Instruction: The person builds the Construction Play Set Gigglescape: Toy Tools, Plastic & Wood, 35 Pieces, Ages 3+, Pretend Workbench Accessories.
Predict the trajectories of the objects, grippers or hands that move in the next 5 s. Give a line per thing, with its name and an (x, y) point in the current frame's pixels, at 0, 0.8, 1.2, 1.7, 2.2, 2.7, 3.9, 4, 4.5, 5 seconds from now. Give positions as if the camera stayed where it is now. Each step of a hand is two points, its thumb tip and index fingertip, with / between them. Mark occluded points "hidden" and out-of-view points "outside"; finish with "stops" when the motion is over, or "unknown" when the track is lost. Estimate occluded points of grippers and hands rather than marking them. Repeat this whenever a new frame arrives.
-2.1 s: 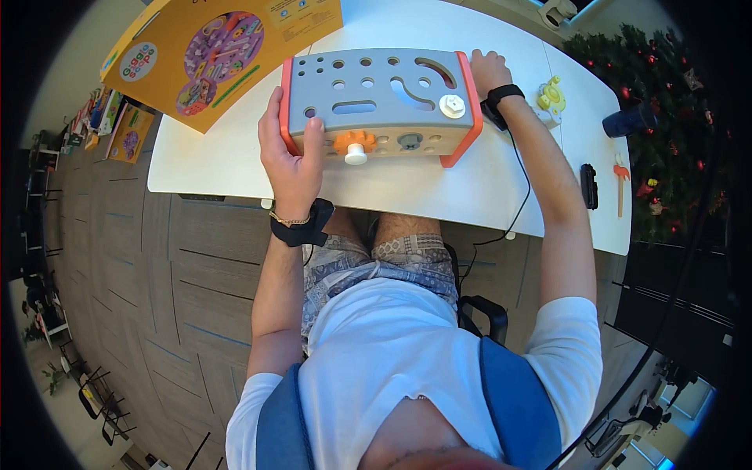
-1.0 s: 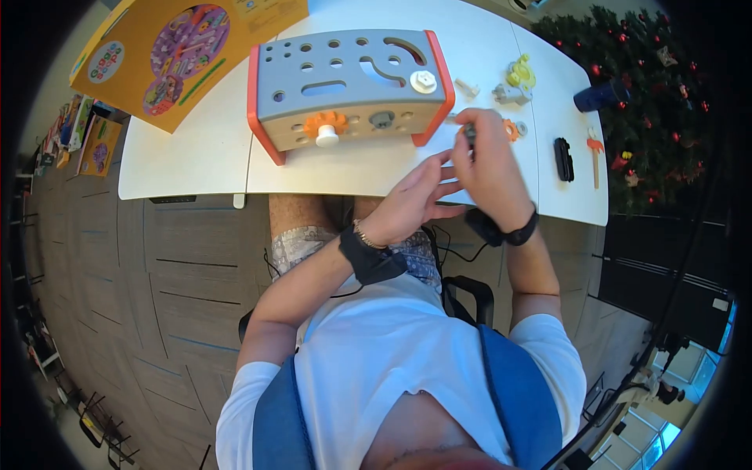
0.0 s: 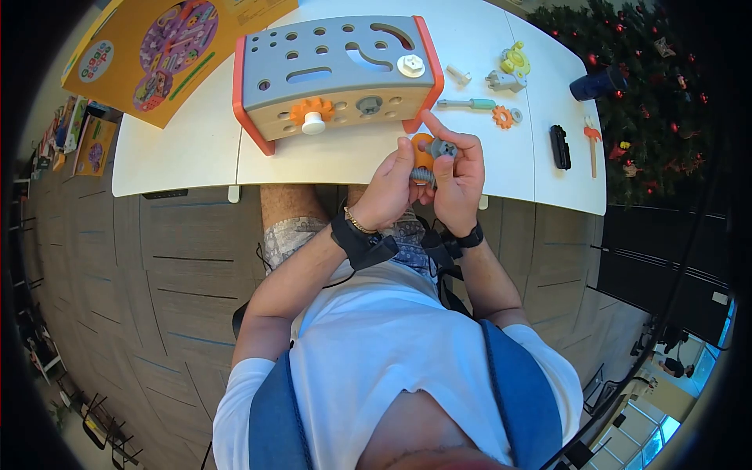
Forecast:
orange connector plate: (422, 153) (407, 160) (407, 150) (393, 141) (392, 157) (391, 157) (320, 35) stops
gray toy screw: (422, 175) (402, 142) (396, 135) (399, 146) (406, 148) (400, 150) (320, 26) stops
gray toy screw: (444, 150) (409, 176) (409, 182) (411, 178) (408, 182) (406, 187) (310, 9) (315, 11) stops
left hand: (396, 136)/(433, 152) (399, 141)/(416, 135) (394, 139)/(409, 126) (394, 154)/(404, 124) (401, 167)/(404, 126) (402, 176)/(396, 137) (314, 22)/(322, 0) (315, 21)/(323, 8) (319, 23)/(323, 8) (318, 23)/(315, 11)
right hand: (440, 155)/(437, 133) (420, 177)/(417, 150) (412, 199)/(420, 175) (408, 191)/(420, 173) (404, 182)/(415, 157) (405, 154)/(402, 152) (308, 4)/(316, 9) (311, 6)/(320, 12) outside (490, 113)/(491, 98)

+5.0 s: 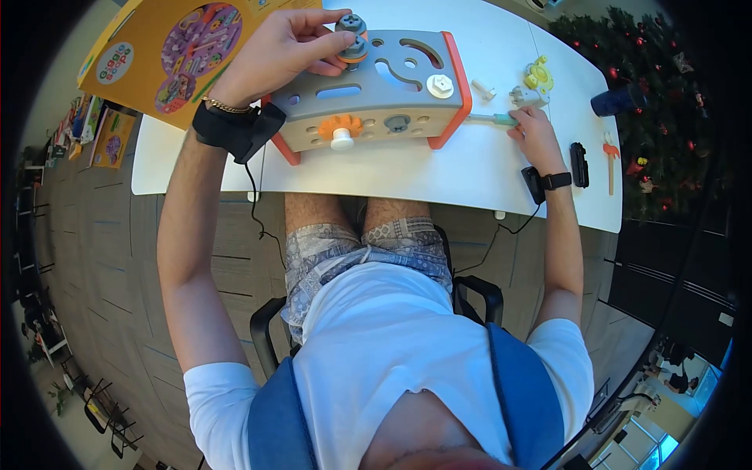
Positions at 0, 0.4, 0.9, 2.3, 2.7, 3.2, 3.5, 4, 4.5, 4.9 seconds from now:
gray toy screw: (350, 26) (355, 27) (357, 27) (349, 30) (331, 30) (333, 32) (333, 33) (334, 40) (340, 37) (327, 38)
green-handled toy screwdriver: (496, 119) (525, 25) outside outside outside outside outside outside outside outside
left hand: (349, 39)/(344, 24) (353, 44)/(349, 28) (358, 44)/(354, 19) (341, 38)/(335, 16) outside outside outside outside outside outside
right hand: (513, 129)/(514, 114) (561, 22)/(553, 8) outside outside outside outside outside outside outside outside

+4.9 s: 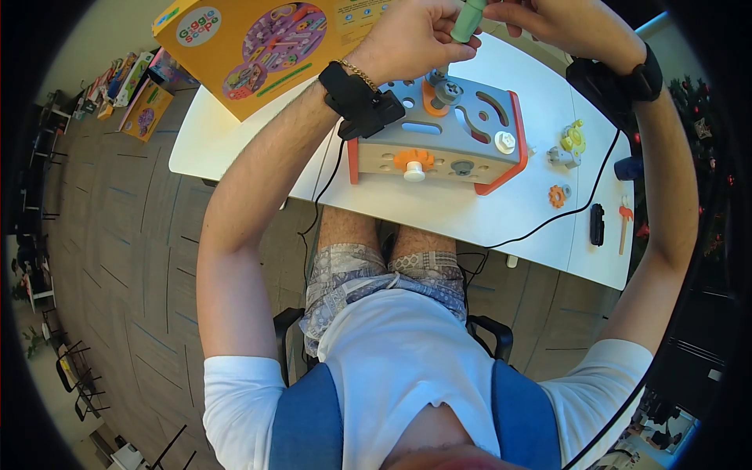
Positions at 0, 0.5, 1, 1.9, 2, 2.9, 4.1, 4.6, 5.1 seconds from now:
green-handled toy screwdriver: (464, 28) (464, 33) (464, 36) (458, 31) (465, 16) (477, 48) (465, 47) (471, 50) (472, 55)
left hand: (473, 50)/(473, 39) (464, 56)/(459, 48) (457, 58)/(464, 51) (465, 51)/(460, 41) (475, 45)/(469, 35) (482, 84)/(474, 60) (467, 80)/(467, 63) (473, 83)/(473, 66) (477, 86)/(476, 63)
right hand: (489, 15)/(480, 1) (471, 7)/outside (479, 27)/(482, 14) (471, 22)/(463, 17) (486, 2)/outside (522, 55)/(492, 43) (489, 28)/(504, 13) (503, 38)/(506, 23) (497, 58)/(499, 33)

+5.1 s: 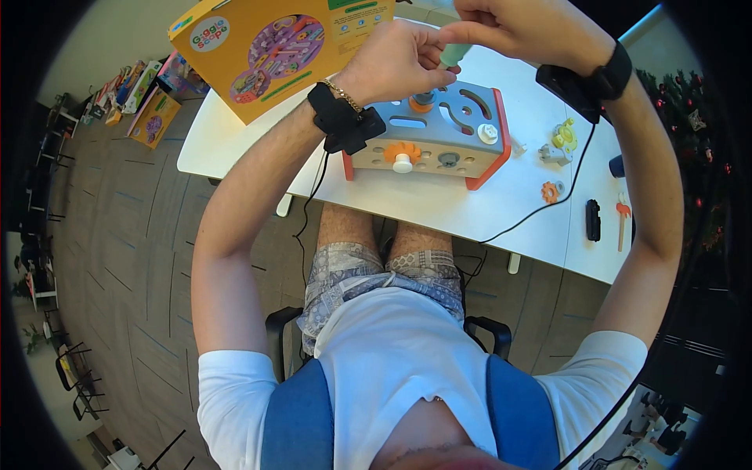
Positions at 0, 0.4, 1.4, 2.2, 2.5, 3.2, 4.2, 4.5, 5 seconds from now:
green-handled toy screwdriver: (451, 54) (448, 55) (444, 51) (449, 69) (565, 91) (530, 140) stops
yellow and gray toy drill press: (559, 141) (559, 141) (559, 141) (559, 141) (559, 141) (559, 140) (391, 57) (395, 71) (389, 70)
left hand: (454, 79)/(453, 60) (450, 76)/(449, 60) (436, 78)/(441, 56) (427, 100)/(432, 60) (381, 127)/(357, 68) (380, 127)/(351, 74) (386, 128)/(345, 79) stops
right hand: (462, 48)/(464, 27) (456, 49)/(454, 21) (437, 38)/(464, 27) (460, 47)/(481, 51) (580, 100)/(573, 108) (553, 134)/(565, 157) (369, 70)/(353, 39) (371, 66)/(357, 48) (368, 80)/(356, 44)

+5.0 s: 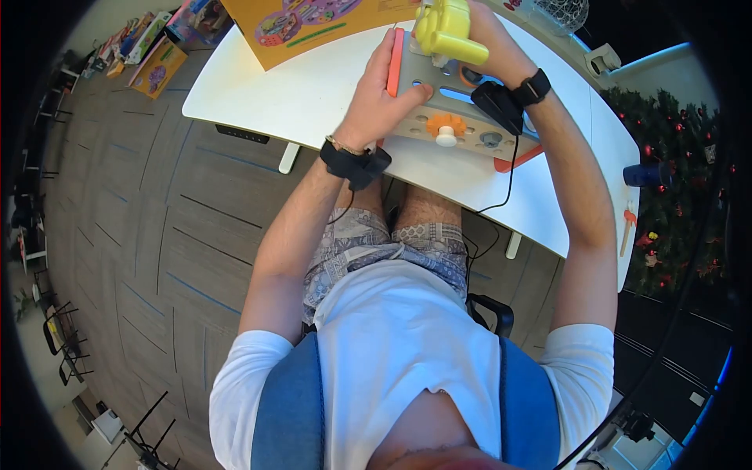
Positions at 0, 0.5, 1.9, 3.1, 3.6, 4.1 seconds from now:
gray and red toy workbench: (461, 103) (466, 101) (456, 99) (435, 61) stops
orange connector plate: (466, 78) (466, 78) (462, 87) (455, 46) stops
gray toy screw: (477, 73) (477, 73) (451, 86) (458, 48) stops
gray toy screw: (476, 54) (476, 54) (474, 85) (452, 31) stops
yellow and gray toy drill press: (443, 33) (440, 30) (530, 115) (517, 46) stops
white toy bolt: (554, 138) (554, 138) (554, 138) (554, 138) (522, 98) hidden
left hand: (430, 91)/(390, 33) (397, 58)/(410, 21) (389, 20)/(398, 35) (370, 112)/(348, 72) (369, 127)/(336, 92) (384, 137)/(352, 91)
right hand: (421, 38)/outside (474, 188)/(513, 146) (454, 229)/(515, 168) (529, 85)/(529, 73) (514, 106)/(510, 94) (564, 174)/(582, 168)

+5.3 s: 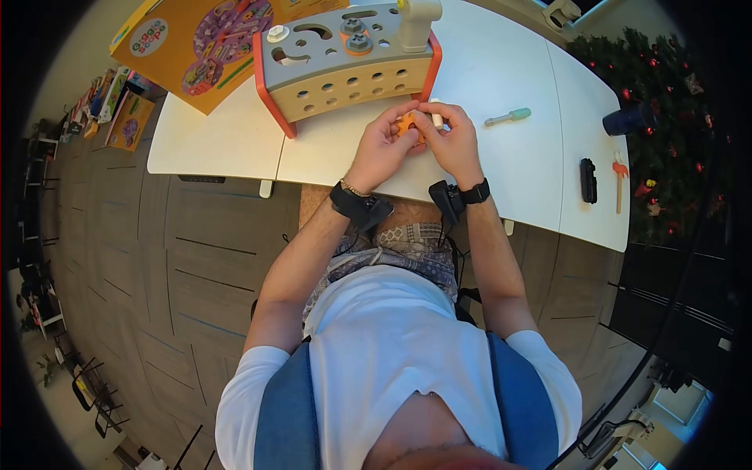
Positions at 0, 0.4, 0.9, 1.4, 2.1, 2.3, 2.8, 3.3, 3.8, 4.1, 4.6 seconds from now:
orange toy gear: (408, 126) (389, 140) (378, 147) (381, 145) (380, 125) (381, 126) (403, 134) (386, 130) (366, 112) (326, 108) (318, 86)
white toy bolt: (437, 120) (470, 131) (461, 131) (440, 121) (435, 120) (441, 112) (407, 149) (389, 135) (368, 110) (328, 105) (322, 89)
gray toy nut: hidden hidden hidden hidden (444, 145) (447, 136) (431, 162) (435, 158) (428, 142) (418, 142) (401, 128)
left hand: (416, 131)/(415, 102) (382, 135)/(390, 128) (367, 138)/(379, 131) (375, 138)/(382, 133) (380, 127)/(381, 113) (382, 131)/(383, 113) (407, 155)/(412, 124) (397, 144)/(391, 121) (374, 127)/(363, 104) (337, 120)/(318, 99) (321, 101)/(293, 71)
right hand: (415, 117)/(420, 106) (455, 135)/(455, 124) (454, 141)/(453, 124) (433, 127)/(440, 121) (433, 120)/(429, 127) (438, 108)/(429, 115) (415, 136)/(406, 151) (435, 127)/(414, 148) (439, 136)/(424, 129) (426, 142)/(416, 134) (407, 128)/(400, 118)

